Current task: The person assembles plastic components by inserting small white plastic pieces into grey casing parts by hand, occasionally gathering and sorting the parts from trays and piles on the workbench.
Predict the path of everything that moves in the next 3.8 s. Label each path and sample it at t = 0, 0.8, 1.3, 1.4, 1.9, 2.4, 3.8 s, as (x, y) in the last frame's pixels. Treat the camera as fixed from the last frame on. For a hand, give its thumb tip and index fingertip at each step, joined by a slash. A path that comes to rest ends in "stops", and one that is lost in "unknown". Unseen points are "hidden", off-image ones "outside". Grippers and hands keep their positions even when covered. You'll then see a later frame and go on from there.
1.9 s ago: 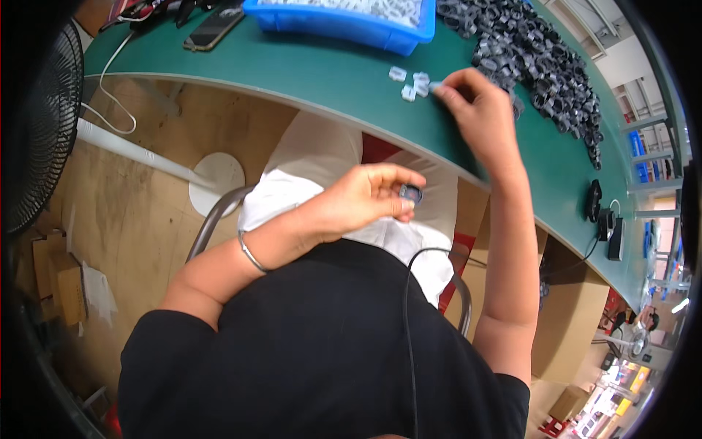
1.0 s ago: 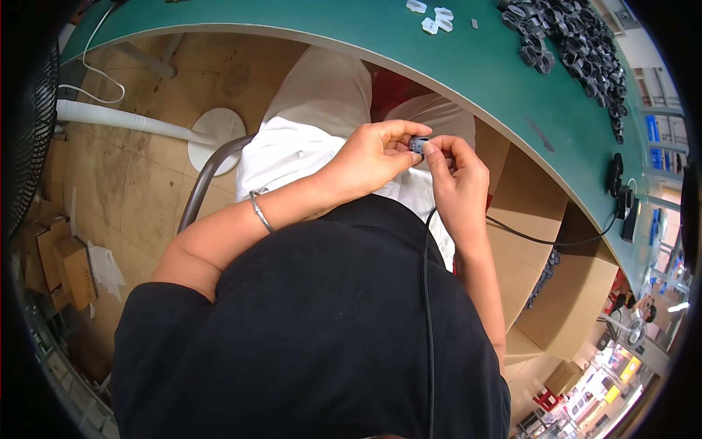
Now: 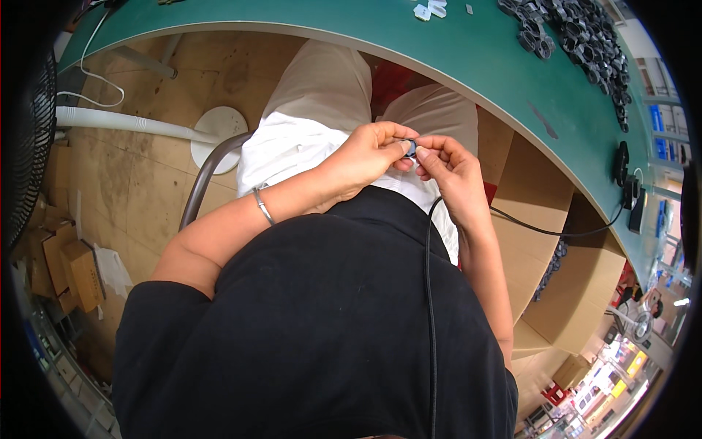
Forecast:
grey plastic casing: (409, 148) (419, 147) (427, 163) (420, 170) (458, 193) (567, 238) hidden
small white plastic insert: (438, 2) (438, 2) (438, 2) (438, 2) (438, 2) (438, 2) (478, 67)
left hand: (410, 143)/(416, 138) (423, 152)/(426, 151) (422, 179)/(432, 156) (421, 184)/(434, 162) (452, 203)/(469, 184) (535, 183)/(558, 150) (421, 136)/(427, 115)
right hand: (421, 149)/(415, 143) (432, 155)/(433, 146) (442, 160)/(438, 147) (429, 169)/(433, 152) (465, 197)/(478, 182) (570, 245)/(576, 239) (489, 77)/(486, 64)

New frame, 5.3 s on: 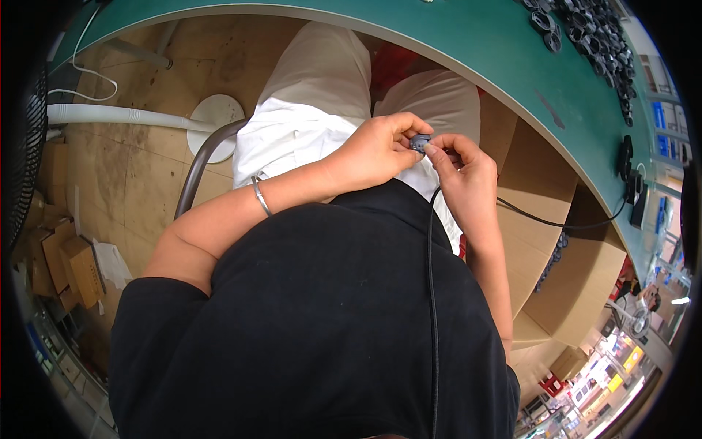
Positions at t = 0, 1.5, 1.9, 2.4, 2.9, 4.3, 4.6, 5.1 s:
grey plastic casing: (420, 143) (420, 144) (429, 145) (457, 148) (586, 238) hidden hidden hidden
grey plastic casing: hidden hidden hidden hidden hidden (499, 105) (430, 106) (431, 128)
small white plastic insert: outside outside outside outside outside outside outside (446, 125)
grey plastic casing: hidden hidden hidden hidden hidden (475, 102) (406, 110) (402, 125)
left hand: (419, 156)/(428, 133) (425, 151)/(434, 119) (430, 162)/(456, 125) (452, 163)/(476, 127) (539, 121)/(569, 103) (503, 76)/(516, 94) (427, 89)/(445, 94) (429, 127)/(439, 117)
right hand: (429, 149)/(434, 147) (434, 142)/(430, 134) (438, 144)/(440, 131) (479, 153)/(475, 138) (587, 243)/(594, 235) (507, 11)/outside outside (454, 134)/(454, 120)

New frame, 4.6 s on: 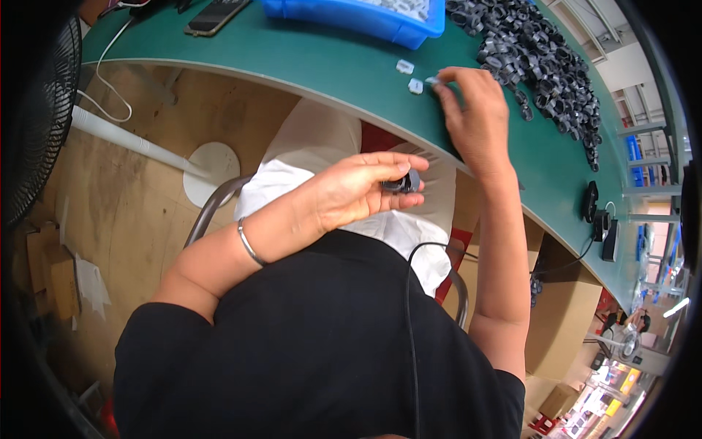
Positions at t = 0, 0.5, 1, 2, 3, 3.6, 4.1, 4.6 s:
grey plastic casing: (410, 181) (410, 197) (402, 206) (405, 208) (396, 208) (396, 214) (394, 217) (393, 231)
small white plastic insert: (432, 81) (423, 196) (408, 210) (407, 209) (397, 208) (397, 214) hidden hidden
grey plastic casing: (392, 184) (387, 194) (387, 197) (387, 202) (375, 201) (377, 207) (375, 207) (377, 216)
left hand: (409, 168)/(423, 171) (409, 196)/(418, 187) (399, 206)/(408, 197) (401, 203)/(408, 197) (400, 206)/(401, 201) (396, 215)/(399, 208) (395, 217)/(397, 210) (397, 220)/(396, 218)
right hand: (443, 88)/(448, 81) (429, 203)/(429, 191) (411, 214)/(415, 200) (416, 208)/(416, 206) (406, 210)/(402, 205) (407, 216)/(404, 212) (408, 215)/(401, 217) (401, 231)/(404, 229)

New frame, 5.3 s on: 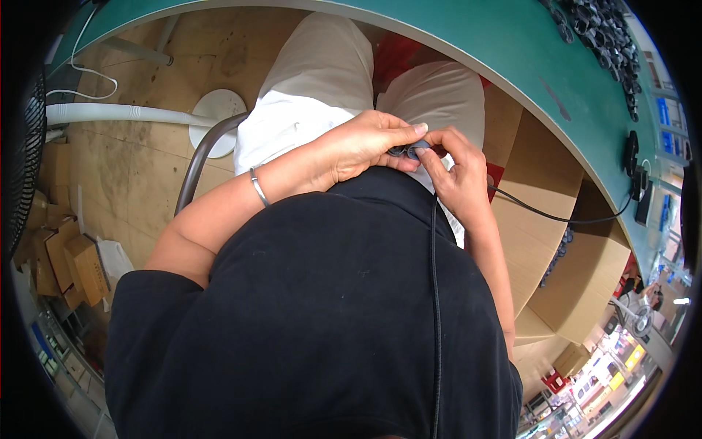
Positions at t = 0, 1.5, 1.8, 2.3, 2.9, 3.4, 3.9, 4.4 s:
grey plastic casing: (418, 149) (432, 154) hidden hidden hidden hidden hidden hidden
grey plastic casing: (397, 149) (417, 153) (406, 126) (403, 122) (417, 118) (428, 131) (428, 133) (416, 143)
small white plastic insert: hidden outside outside outside (450, 114) (430, 130) (428, 132) hidden
left hand: (426, 124)/(424, 147) (433, 174)/(439, 147) (418, 131)/(430, 116) (404, 111)/(417, 113) (413, 103)/(426, 111) (422, 126)/(430, 120) (418, 134)/(427, 120) (421, 144)/(421, 135)
right hand: (421, 150)/(425, 142) (441, 155)/(448, 138) (584, 236)/(588, 227) (455, 7)/outside (464, 118)/(458, 106) (438, 142)/(440, 130) (434, 140)/(444, 131) (428, 148)/(425, 142)

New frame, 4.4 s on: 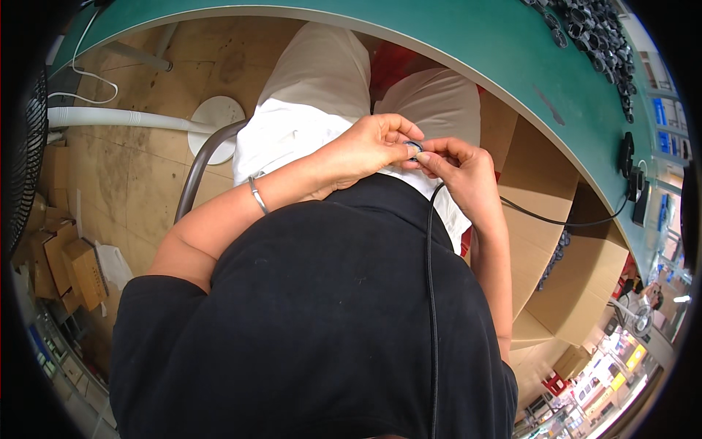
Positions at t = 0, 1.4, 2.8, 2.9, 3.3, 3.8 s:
grey plastic casing: (414, 149) (414, 161) (430, 148) (429, 139) (432, 151) (471, 170)
left hand: (418, 150)/(419, 142) (411, 152)/(416, 141) (428, 136)/(432, 149) (432, 144)/(434, 139) (429, 161)/(439, 137) (434, 176)/(447, 147)
right hand: (425, 154)/(422, 149) (417, 161)/(418, 156) (429, 152)/(436, 136) (436, 145)/(444, 127) (449, 145)/(450, 132) (482, 177)/(488, 163)

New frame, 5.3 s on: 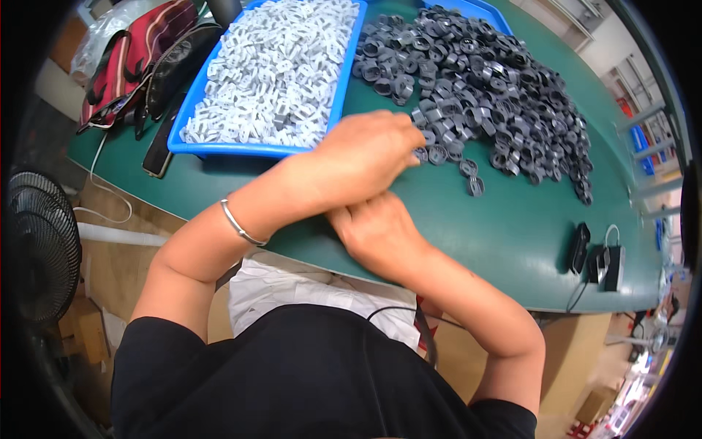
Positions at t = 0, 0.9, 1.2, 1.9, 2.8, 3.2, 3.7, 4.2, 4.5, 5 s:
grey plastic casing: hidden (368, 198) (355, 242) (373, 321) (375, 310) (368, 296) (370, 296) (368, 297) (366, 306) (361, 307)
small white plastic insert: hidden hidden (394, 234) (401, 247) (395, 311) (380, 305) (374, 298) (367, 297) hidden hidden
left hand: (412, 163)/(419, 146) (367, 209)/(367, 194) (358, 259)/(365, 228) (371, 332)/(383, 329) (375, 322)/(385, 302) (371, 309)/(380, 290) (367, 305)/(375, 291) (366, 305)/(371, 293) (364, 301)/(367, 295) (362, 308)/(369, 296)
right hand: (340, 217)/(336, 200) (383, 229)/(376, 217) (405, 239)/(404, 219) (407, 253)/(413, 235) (401, 315)/(402, 304) (384, 308)/(384, 295) (380, 301)/(388, 293) (377, 297)/(383, 291) (375, 308)/(372, 299) (365, 318)/(368, 308)

